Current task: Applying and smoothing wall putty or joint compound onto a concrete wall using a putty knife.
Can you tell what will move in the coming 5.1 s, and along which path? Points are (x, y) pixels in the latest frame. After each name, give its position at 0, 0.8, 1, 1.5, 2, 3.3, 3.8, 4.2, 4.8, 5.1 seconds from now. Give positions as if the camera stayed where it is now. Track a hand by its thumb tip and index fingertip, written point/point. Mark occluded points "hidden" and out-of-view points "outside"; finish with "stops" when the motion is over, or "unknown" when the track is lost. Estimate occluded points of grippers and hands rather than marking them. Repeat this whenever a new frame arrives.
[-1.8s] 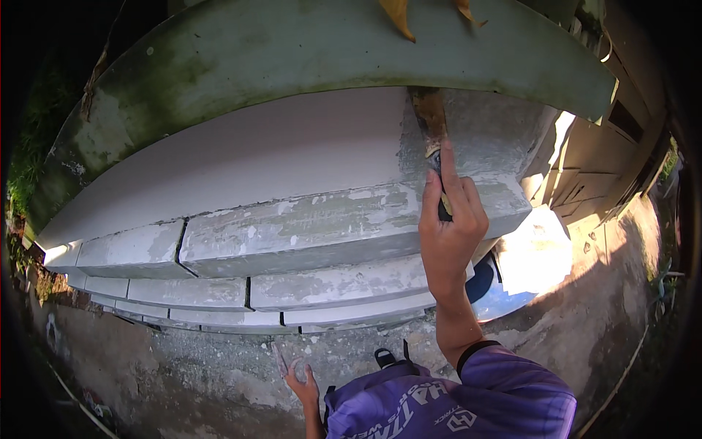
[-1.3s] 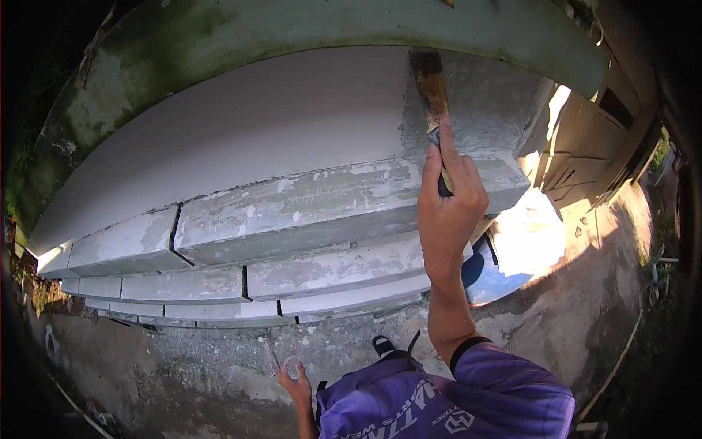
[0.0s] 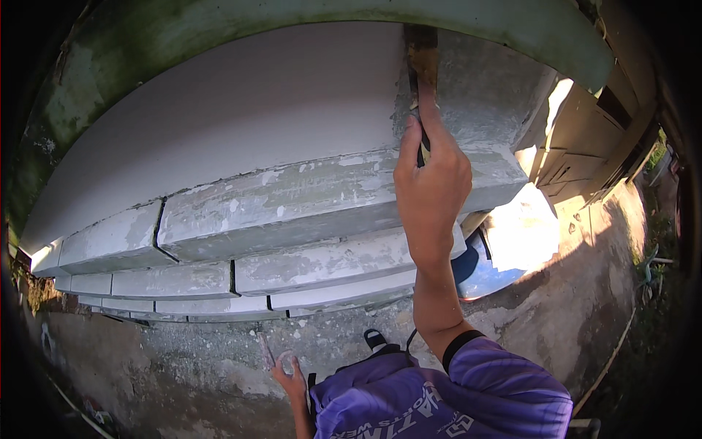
putty knife with black and yellow handle: (419, 93) (419, 96) (419, 95) (421, 98) (420, 106) (449, 237) (504, 274) (513, 283) (532, 320) (519, 271)
folded piece of sandpaper: (267, 351) (265, 355) (265, 354) (266, 355) (266, 358) (256, 359) (237, 330) (336, 166) (484, 256) (380, 303)
left hand: (294, 359)/(288, 354) (293, 364)/(287, 360) (292, 363)/(287, 358) (293, 364)/(288, 360) (292, 364)/(285, 361) (283, 370)/(277, 364) (286, 334)/(273, 324) (412, 211)/(369, 174) (477, 294)/(479, 286) (384, 332)/(395, 322)
right hand: (411, 128)/(420, 89) (412, 128)/(423, 90) (410, 122)/(417, 88) (415, 128)/(426, 92) (413, 124)/(427, 92) (441, 260)/(463, 235) (494, 287)/(505, 280) (506, 298)/(518, 288) (527, 335)/(534, 325) (517, 296)/(530, 277)

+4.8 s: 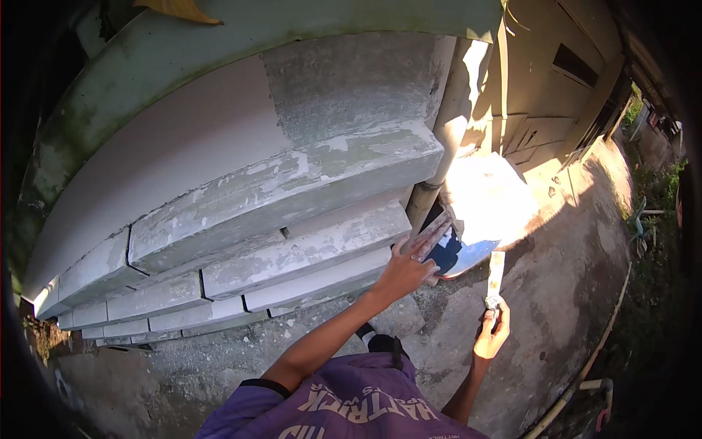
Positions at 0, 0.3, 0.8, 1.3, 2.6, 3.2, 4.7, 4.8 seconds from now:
putty knife with black and yellow handle: (494, 294) (458, 246) (360, 140) (349, 146) (398, 216) (313, 313) (363, 108) (372, 103)
folded piece of sandpaper: (432, 234) (340, 292) (247, 342) (224, 331) (198, 308) (230, 358) (234, 366) (238, 369)
left hand: (430, 273)/(432, 265) (348, 320)/(356, 308) (275, 352)/(270, 344) (257, 329)/(246, 324) (212, 280)/(194, 289) (260, 353)/(240, 348) (264, 359)/(248, 356) (265, 359)/(249, 356)
right hand: (490, 310)/(497, 298) (461, 272)/(472, 251) (379, 151)/(386, 132) (366, 154)/(376, 137) (414, 236)/(423, 225) (340, 321)/(335, 318) (397, 111)/(435, 111) (408, 107)/(443, 112)

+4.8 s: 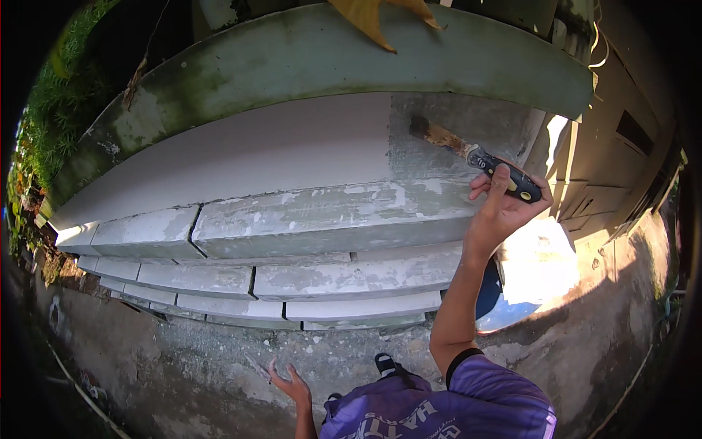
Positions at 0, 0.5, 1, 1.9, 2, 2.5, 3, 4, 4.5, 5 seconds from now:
putty knife with black and yellow handle: (472, 155) (460, 152) (432, 112) (457, 158) (465, 166) (455, 182) (440, 196) (426, 297) (424, 287) (419, 285)
folded piece of sandpaper: (259, 369) (270, 365) (274, 371) (248, 372) (244, 372) (238, 377) (235, 365) (299, 275) (302, 275) (303, 271)
left hand: (290, 367)/(274, 360) (302, 362)/(286, 357) (304, 364)/(288, 361) (280, 371)/(266, 367) (275, 371)/(262, 367) (268, 378)/(255, 372) (263, 369)/(251, 361) (324, 297)/(321, 278) (329, 297)/(323, 277) (329, 293)/(322, 273)
right hand: (503, 166)/(528, 175) (501, 159)/(523, 163) (465, 114)/(496, 115) (489, 163)/(513, 175) (498, 174)/(521, 186) (482, 185)/(507, 205) (462, 205)/(489, 210) (428, 311)/(432, 297) (425, 294)/(431, 295) (417, 296)/(423, 295)

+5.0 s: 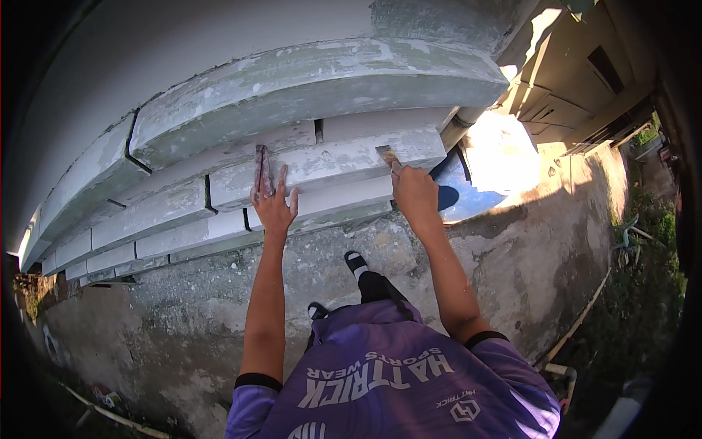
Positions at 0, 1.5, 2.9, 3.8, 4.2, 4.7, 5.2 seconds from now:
putty knife with black and yellow handle: (395, 166) (386, 165) (329, 151) (324, 167) (327, 158) (343, 178) (353, 151)
right hand: (394, 178)/(400, 176) (387, 179)/(389, 161) (329, 162)/(330, 146) (324, 168)/(324, 153) (325, 163)/(327, 149) (337, 192)/(343, 169) (358, 166)/(362, 149)

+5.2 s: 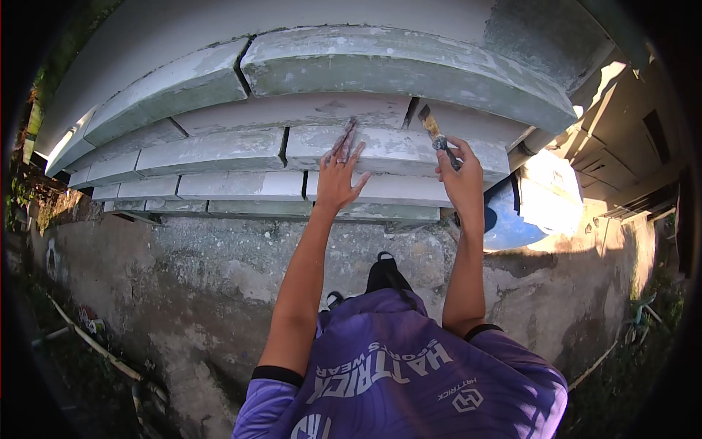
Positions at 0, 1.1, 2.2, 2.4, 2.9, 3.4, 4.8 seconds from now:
putty knife with black and yellow handle: (439, 139) (444, 120) (430, 174) (431, 198) (489, 207) (525, 75) (529, 68)
folded piece of sandpaper: hidden hidden (341, 140) (340, 140) (274, 270) (248, 186) (266, 98)
right hand: (442, 153)/(446, 140) (468, 111)/(475, 120) (434, 194)/(442, 191) (434, 219)/(440, 211) (489, 228)/(495, 216) (541, 97)/(549, 87) (541, 85)/(557, 84)

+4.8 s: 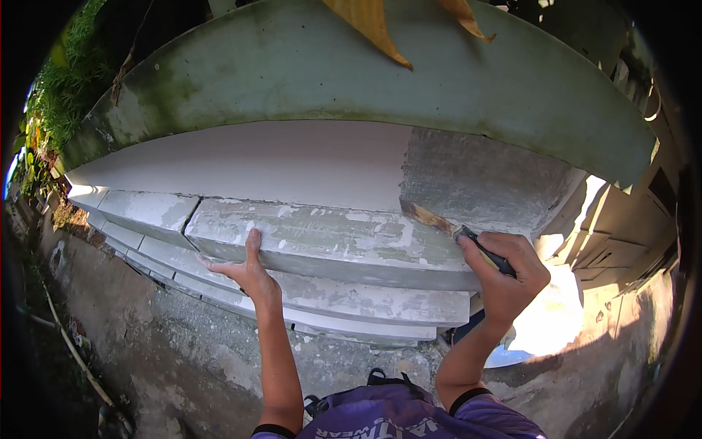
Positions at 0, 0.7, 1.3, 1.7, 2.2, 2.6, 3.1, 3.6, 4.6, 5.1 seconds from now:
putty knife with black and yellow handle: (457, 230) (461, 203) (501, 198) (478, 176) (518, 198) (504, 186) (458, 237) (422, 238) (528, 208) (482, 195)
right hand: (472, 250)/(495, 245) (484, 220)/(507, 216) (511, 212)/(534, 217) (506, 190)/(528, 199) (530, 196)/(546, 213) (545, 192)/(555, 221) (478, 229)/(505, 235) (488, 234)/(493, 222) (609, 233)/(581, 242) (598, 235)/(560, 241)

